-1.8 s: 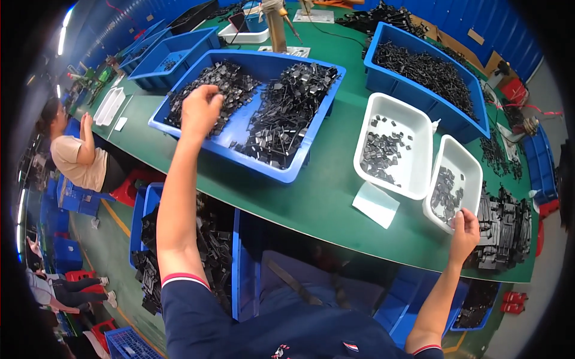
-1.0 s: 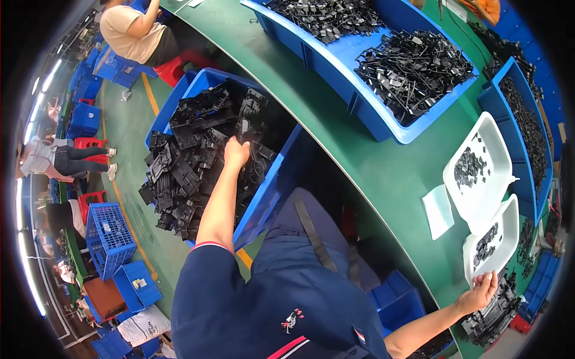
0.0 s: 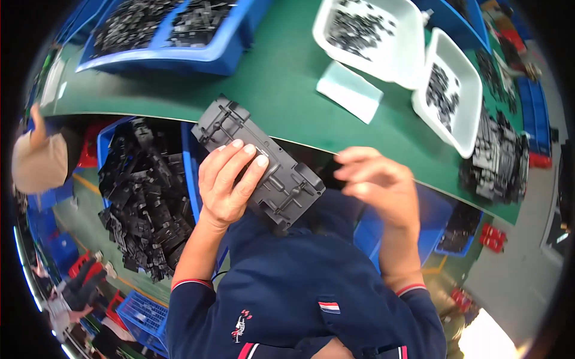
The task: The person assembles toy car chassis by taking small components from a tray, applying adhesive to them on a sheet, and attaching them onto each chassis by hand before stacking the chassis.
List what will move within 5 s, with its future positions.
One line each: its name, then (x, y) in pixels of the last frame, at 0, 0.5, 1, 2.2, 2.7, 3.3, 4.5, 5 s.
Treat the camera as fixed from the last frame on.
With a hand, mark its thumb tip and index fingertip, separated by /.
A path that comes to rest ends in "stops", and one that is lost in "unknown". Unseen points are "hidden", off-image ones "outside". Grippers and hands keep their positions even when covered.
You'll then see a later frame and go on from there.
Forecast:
black toy car chassis: (258, 163) (288, 173) (317, 186) (303, 110) (314, 107) (312, 108) (295, 111) (296, 111)
small black plastic tab: hidden hidden hidden (377, 103) (373, 102) (389, 125) (362, 165) (360, 165)
left hand: (254, 174)/(263, 157) (288, 186)/(304, 173) (300, 219)/(292, 173) (296, 104)/(307, 93) (311, 96)/(319, 88) (308, 99)/(319, 91) (316, 141)/(322, 110) (321, 150)/(328, 116)
right hand: (355, 189)/(354, 179) (351, 192)/(350, 186) (365, 173)/(361, 164) (383, 104)/(383, 99) (378, 103)/(378, 98) (393, 132)/(399, 126) (364, 177)/(368, 169) (364, 178)/(367, 167)

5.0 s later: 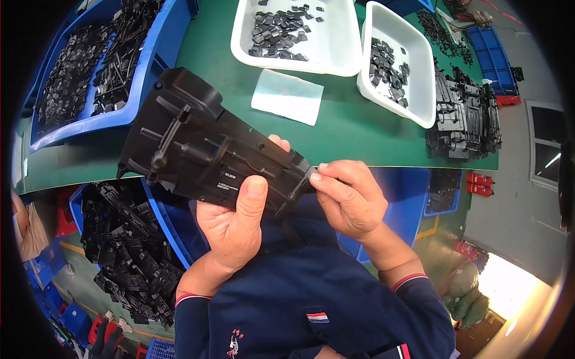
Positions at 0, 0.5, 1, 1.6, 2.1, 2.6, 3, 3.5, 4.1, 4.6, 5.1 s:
black toy car chassis: (220, 148) (224, 142) (235, 134) (235, 132) (238, 137) (241, 134) (241, 128) stops
small black plastic tab: hidden hidden hidden hidden hidden hidden (411, 69) (326, 106) (312, 97) (319, 95) (306, 186)
left hand: (258, 180)/(256, 141) (252, 165)/(250, 132) (237, 132)/(235, 113) (242, 140)/(240, 117) (238, 145)/(235, 122) (241, 139)/(239, 116) (242, 132)/(239, 111) (245, 119)/(248, 102) stops
right hand: (320, 184)/(318, 176) (315, 177)/(309, 167) (403, 75)/(406, 68) (383, 82)/(388, 79) (397, 74)/(394, 77) (403, 78)/(402, 75) (412, 77)/(408, 72) (330, 101)/(330, 95) (319, 97)/(322, 91) (326, 96)/(327, 90) (308, 192)/(310, 189)

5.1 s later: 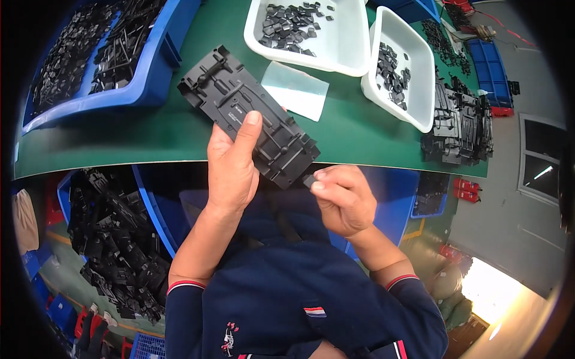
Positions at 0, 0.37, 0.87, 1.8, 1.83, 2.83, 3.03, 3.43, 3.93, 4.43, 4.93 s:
small black plastic tab: (309, 181) (295, 194) (293, 193) (294, 193) (294, 194) (299, 186) hidden hidden hidden hidden hidden
small black plastic tab: hidden hidden hidden hidden hidden hidden hidden hidden hidden (335, 91) (314, 93)
left hand: (254, 112)/(260, 96) (265, 128)/(258, 103) unknown
right hand: (310, 187)/(315, 185) (299, 199)/(299, 198) (298, 200)/(298, 198) (300, 197)/(296, 196) (300, 197)/(296, 196) (303, 190)/(309, 182) (316, 182)/(323, 173) (386, 82)/(387, 74) (315, 40)/(321, 38) (340, 95)/(341, 89) (327, 104)/(320, 92)

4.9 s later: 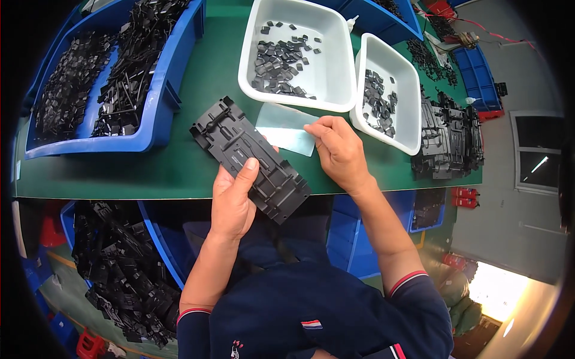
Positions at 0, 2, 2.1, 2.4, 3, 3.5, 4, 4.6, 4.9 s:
black toy car chassis: (250, 160) (274, 195) (274, 194) (273, 197) (275, 197) (279, 196) (280, 196) (279, 194) (276, 191)
small black plastic tab: (305, 128) (301, 185) stops
left hand: (255, 157)/(256, 137) (291, 222)/(288, 194) (292, 222)/(288, 195) (295, 223)/(291, 198) (296, 221)/(294, 202) (296, 219)/(297, 202) (295, 219)/(297, 205) (295, 221)/(295, 204) (293, 216)/(294, 198)
right hand: (319, 138)/(311, 127) (304, 193)/(311, 182) (304, 193)/(311, 183) (305, 193)/(311, 183) (308, 193)/(312, 183) (311, 191)/(316, 182) (313, 190)/(317, 183) (310, 188)/(314, 179) (307, 193)/(316, 177)

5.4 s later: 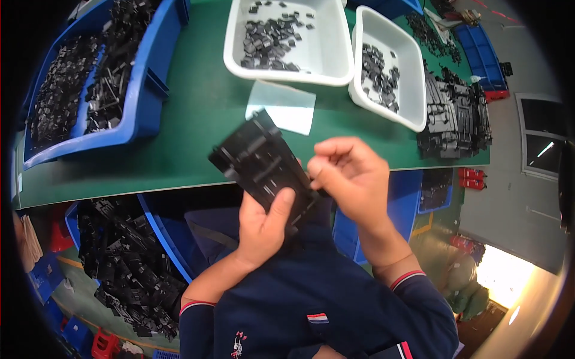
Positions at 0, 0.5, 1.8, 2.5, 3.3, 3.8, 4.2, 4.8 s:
black toy car chassis: (267, 172) (240, 164) (282, 186) (284, 189) (288, 189) stops
small black plastic tab: (310, 169) (317, 173) (312, 176) stops
left hand: (289, 190)/(284, 164) (246, 170)/(243, 147) (299, 209)/(297, 179) (302, 217)/(302, 194) (305, 216)/(306, 205) (305, 218)/(300, 201) stops
right hand: (314, 164)/(317, 149) (338, 173)/(342, 162) (322, 179)/(322, 174) (323, 185)/(324, 187) (327, 184)/(326, 181) (322, 182)/(325, 176) (330, 185)/(325, 177) (328, 187)/(323, 179)

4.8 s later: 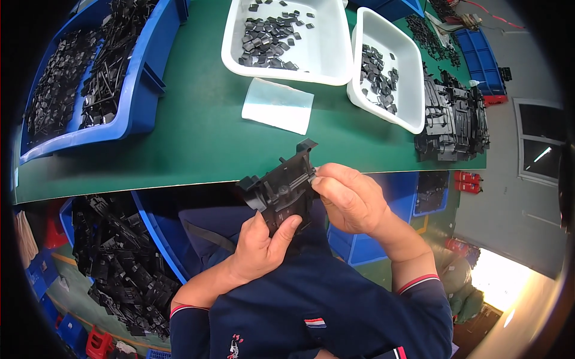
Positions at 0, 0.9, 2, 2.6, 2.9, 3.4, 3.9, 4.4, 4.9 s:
black toy car chassis: (284, 190) (260, 193) (267, 197) (248, 174) (248, 142) stops
small black plastic tab: (312, 179) (292, 182) (294, 185) hidden hidden hidden hidden hidden hidden
left hand: (297, 221)/(294, 201) (283, 213)/(283, 194) (282, 218)/(286, 200) (271, 193)/(267, 167) (255, 147)/(254, 122) (255, 142)/(256, 115) stops
right hand: (323, 188)/(319, 179) (299, 188)/(293, 188) (302, 180)/(296, 190) (312, 133)/(306, 144) (305, 45)/(303, 39) (300, 44)/(303, 47) (319, 110)/(317, 116) (306, 105)/(310, 111) (312, 105)/(317, 110)

